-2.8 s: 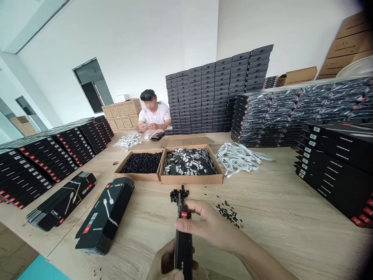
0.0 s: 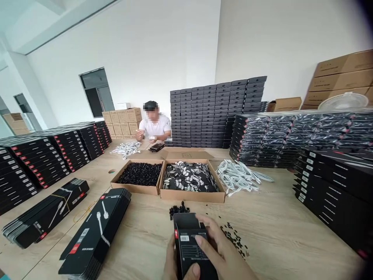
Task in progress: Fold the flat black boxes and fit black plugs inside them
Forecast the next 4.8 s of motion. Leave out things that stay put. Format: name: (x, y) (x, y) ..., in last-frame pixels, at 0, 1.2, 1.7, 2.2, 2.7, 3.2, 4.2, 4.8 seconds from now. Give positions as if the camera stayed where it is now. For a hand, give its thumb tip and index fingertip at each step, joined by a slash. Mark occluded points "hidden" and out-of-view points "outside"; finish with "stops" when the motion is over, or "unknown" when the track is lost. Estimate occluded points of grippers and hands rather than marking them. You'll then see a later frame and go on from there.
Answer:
black cable packaging box: (194, 255) (192, 248) (192, 251) (192, 256) (192, 257) (189, 252) (186, 251) (181, 255)
left hand: (191, 248)/(176, 222) (187, 226)/(186, 226) (189, 229)/(189, 223) (190, 231)/(183, 226) (187, 228)/(181, 224) (185, 222)/(186, 215) (183, 221)/(182, 211) (174, 213)/(176, 211)
right hand: (198, 228)/(196, 213) (194, 221)/(192, 225) (195, 210)/(186, 219) (195, 225)/(186, 221) (192, 224)/(183, 219) (188, 216)/(184, 212) (185, 216)/(184, 220) (185, 225)/(180, 213)

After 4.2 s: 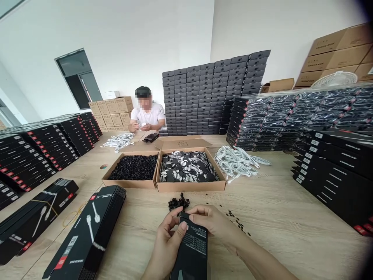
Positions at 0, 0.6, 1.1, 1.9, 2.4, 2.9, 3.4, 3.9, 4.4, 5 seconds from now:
black cable packaging box: (191, 255) (185, 261) (198, 254) (200, 263) (184, 255) (157, 239) (165, 243) (182, 252) (185, 260) (187, 265)
left hand: (186, 222)/(184, 208) (175, 213)/(176, 209) (183, 221)/(178, 216) (167, 220)/(187, 232) (180, 233)/(202, 240) (147, 209)/(158, 201) (156, 207)/(174, 208) (181, 230)/(190, 229) (182, 227)/(193, 231) (182, 222)/(198, 236)
right hand: (187, 215)/(186, 218) (188, 228)/(181, 212) (190, 214)/(186, 213) (208, 250)/(197, 238) (219, 243)/(200, 202) unknown

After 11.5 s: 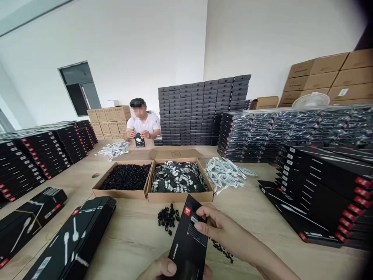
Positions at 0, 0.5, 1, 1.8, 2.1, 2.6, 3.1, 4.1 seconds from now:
black cable packaging box: (189, 243) (196, 251) (183, 245) (176, 240) (185, 245) (182, 247) (183, 241) (189, 266)
right hand: (194, 219)/(195, 221) (189, 216)/(196, 226) (185, 232)/(185, 226) (181, 251)/(176, 230) (186, 222)/(183, 204) (184, 225)/(183, 231) (188, 221)/(186, 224) (186, 216)/(182, 231)

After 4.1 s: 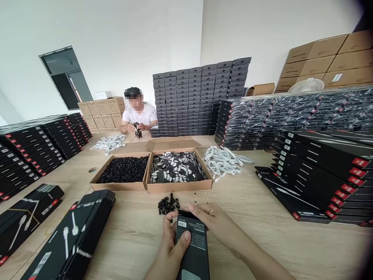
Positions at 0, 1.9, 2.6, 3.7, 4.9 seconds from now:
black cable packaging box: (192, 251) (184, 230) (187, 254) (186, 236) (187, 261)
left hand: (186, 229)/(180, 215) (183, 225)/(179, 204) (184, 226)/(179, 205) (179, 219)/(174, 202) (180, 221)/(181, 206)

